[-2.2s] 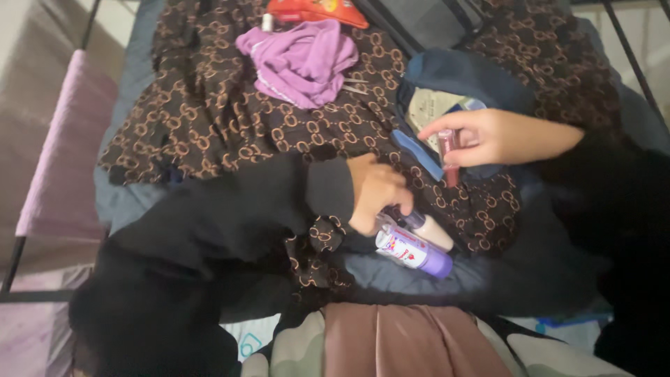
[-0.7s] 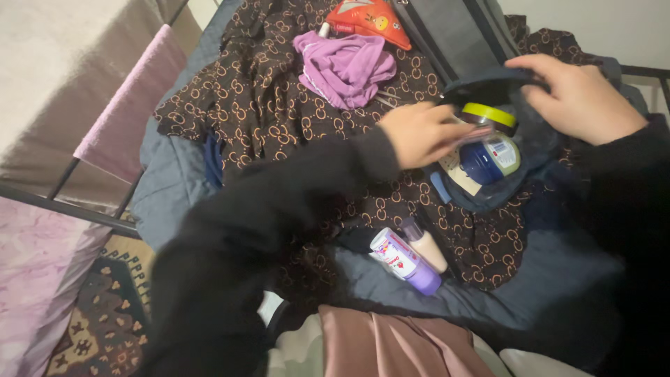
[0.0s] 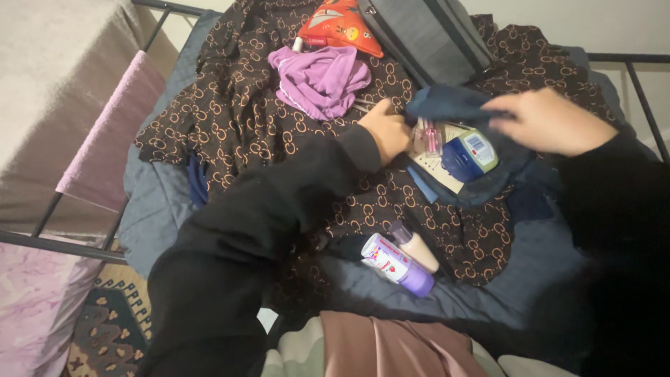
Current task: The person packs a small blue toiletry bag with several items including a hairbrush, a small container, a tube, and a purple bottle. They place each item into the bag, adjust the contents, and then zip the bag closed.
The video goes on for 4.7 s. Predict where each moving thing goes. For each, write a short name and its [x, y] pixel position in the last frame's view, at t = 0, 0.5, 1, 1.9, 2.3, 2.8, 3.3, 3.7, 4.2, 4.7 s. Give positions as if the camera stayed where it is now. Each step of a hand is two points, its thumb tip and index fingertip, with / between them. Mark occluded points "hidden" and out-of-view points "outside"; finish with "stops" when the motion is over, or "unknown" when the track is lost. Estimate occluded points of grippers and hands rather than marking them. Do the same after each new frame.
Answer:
navy blue toiletry bag: [466, 141] [457, 94] [452, 108] [441, 122] [438, 128] [435, 122] stops
flat light blue comb: [422, 184] [422, 184] [422, 184] [423, 187] [467, 120] [417, 134] stops
gold coin: hidden [450, 177] hidden hidden hidden hidden hidden hidden hidden [476, 202]
left hand: [394, 151]/[403, 146] [414, 108]/[427, 89] [422, 119]/[432, 53] [398, 116]/[431, 58] [398, 116]/[430, 59] [405, 103]/[432, 50] [403, 98]/[427, 44] [403, 97]/[433, 44] [402, 105]/[430, 50] [401, 107]/[430, 48]
right hand: [496, 121]/[486, 102] [502, 32]/[486, 22] [437, 182]/[437, 172] [434, 205]/[442, 180] [473, 154]/[483, 124] [443, 206]/[436, 198] [446, 213]/[439, 191] [452, 200]/[455, 184] [458, 207]/[457, 199] [480, 205]/[469, 193]

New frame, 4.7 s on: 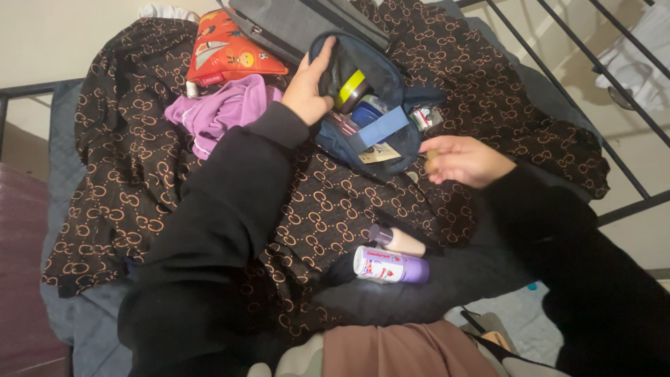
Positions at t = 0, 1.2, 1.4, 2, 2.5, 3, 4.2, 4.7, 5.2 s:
navy blue toiletry bag: [366, 105] [366, 110] [362, 111] [364, 108] [365, 108] [364, 111] [375, 112] [376, 118] [381, 99]
beige foundation bottle: [398, 241] [398, 241] [398, 241] [391, 241] [399, 206] [347, 120] [368, 151] [368, 151] hidden
purple and white deodorant bottle: [392, 266] [392, 266] [392, 266] [392, 266] [392, 266] [392, 266] [366, 124] [390, 137] [391, 98]
gold coin: [431, 162] [458, 135] [395, 111] hidden hidden hidden hidden hidden hidden
left hand: [327, 100]/[333, 34] [329, 106]/[340, 43] [329, 105]/[336, 41] [329, 105]/[335, 39] [330, 107]/[339, 42] [324, 95]/[341, 47] [359, 101]/[360, 54] [367, 169]/[374, 155] [356, 95]/[344, 90]
right hand: [436, 163]/[422, 156] [435, 109]/[426, 112] [414, 83]/[388, 89] [383, 241]/[380, 221] [395, 193]/[384, 173] [356, 117]/[344, 77] [372, 139]/[369, 112] [413, 137]/[400, 128] [401, 164]/[397, 156]

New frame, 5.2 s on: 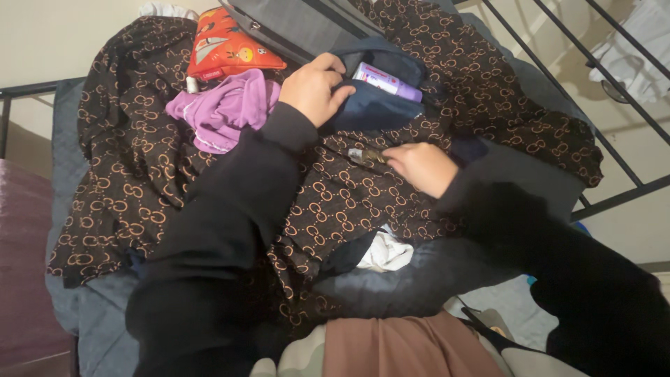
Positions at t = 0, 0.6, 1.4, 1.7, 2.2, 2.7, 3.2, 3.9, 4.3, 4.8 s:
navy blue toiletry bag: [377, 94] [373, 94] [376, 97] [375, 98] [375, 99] [376, 100] [377, 100] [378, 101] [376, 100] [374, 122]
brass coins: [374, 156] [397, 153] hidden hidden hidden [407, 142] hidden hidden hidden [416, 129]
small clear plastic cap: [355, 154] [355, 154] [358, 161] [386, 174] [387, 166] [389, 159] [389, 159] [392, 156] [392, 154] hidden
left hand: [352, 91]/[341, 86] [351, 94]/[339, 89] [351, 98]/[341, 92] [352, 99]/[341, 93] [352, 101]/[343, 95] [353, 101]/[343, 96] [355, 102]/[344, 96] [354, 103]/[345, 96] [354, 104]/[344, 98] [352, 102]/[364, 90]
right hand: [397, 160]/[394, 151] [396, 155]/[389, 161] [367, 160]/[370, 157] [378, 172]/[380, 166] [387, 160]/[382, 152] [413, 142]/[410, 144] [396, 152]/[388, 152] [387, 155]/[389, 160] [403, 151]/[403, 166] [409, 142]/[389, 145]

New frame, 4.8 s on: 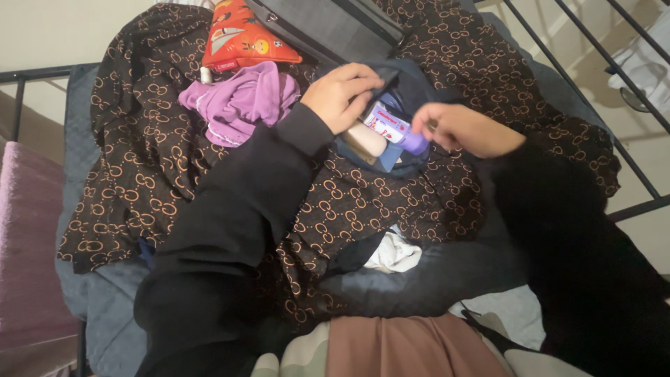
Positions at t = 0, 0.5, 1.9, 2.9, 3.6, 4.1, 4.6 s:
navy blue toiletry bag: [387, 117] [380, 118] [387, 84] [379, 67] [379, 48] [375, 69] [376, 61]
brass coins: [430, 126] [385, 136] hidden hidden hidden hidden hidden
left hand: [366, 96]/[378, 84] [342, 94]/[374, 77] [351, 70]/[339, 66] [315, 88]/[317, 75] [315, 41]/[318, 60] [299, 33]/[304, 62] [333, 80]/[321, 37]
right hand: [423, 139]/[402, 141] [415, 109]/[406, 94] [431, 107]/[429, 84] [425, 75]/[421, 43] [400, 48]/[415, 43] [323, 49]/[314, 16] [320, 35]/[326, 30]

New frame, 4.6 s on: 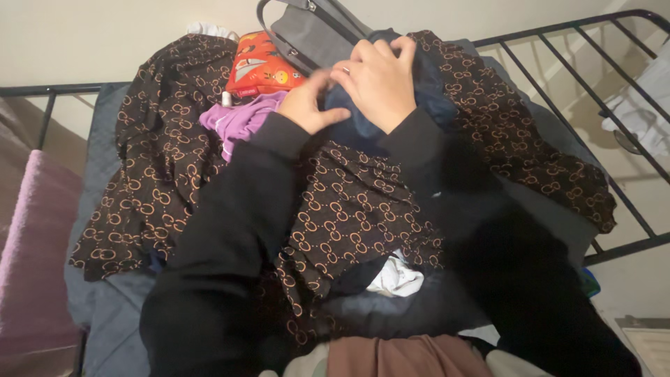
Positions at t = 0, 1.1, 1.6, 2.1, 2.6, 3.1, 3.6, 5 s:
navy blue toiletry bag: [389, 96] [379, 107] [369, 93] [374, 105] [385, 105] [398, 79] [479, 23] [436, 46]
grey zippered bag: [319, 35] [319, 35] [319, 35] [319, 35] [319, 35] [319, 35] [349, 50] [378, 47]
left hand: [349, 110]/[340, 73] [343, 84]/[325, 78] [368, 59]/[361, 46] [388, 74]/[384, 64] [387, 76]/[381, 70] [403, 23]/[402, 10] [318, 26]/outside [365, 25]/[368, 1]
right hand: [339, 71]/[345, 67] [432, 56]/[425, 57] [423, 62]/[422, 34] [407, 75]/[413, 86] [419, 77]/[425, 85] [420, 65]/[430, 18] outside [457, 52]/[469, 45]

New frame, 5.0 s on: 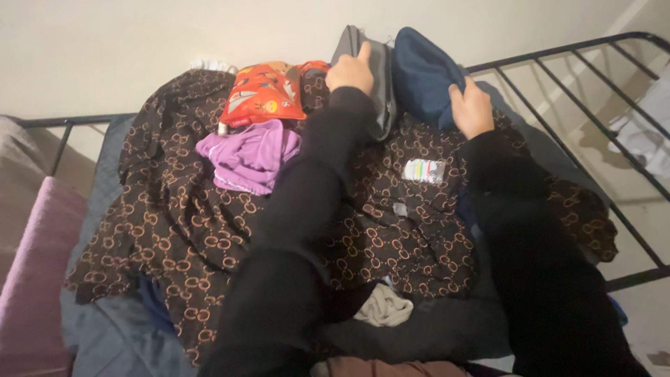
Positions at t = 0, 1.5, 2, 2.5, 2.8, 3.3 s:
navy blue toiletry bag: [429, 79] [410, 60] [410, 75] [409, 85] stops
orange cartoon pouch: [265, 94] [336, 56] [333, 79] [330, 92] stops
left hand: [359, 61]/[362, 39] [348, 62]/[341, 33] [373, 109]/[351, 59] [355, 234]/[350, 171] [370, 224]/[368, 168] [390, 185]/[396, 146]
right hand: [450, 84]/[462, 76] [419, 98]/[424, 72] [426, 107]/[421, 82] [406, 183]/[410, 138] [388, 202]/[388, 157] [424, 117]/[429, 108]

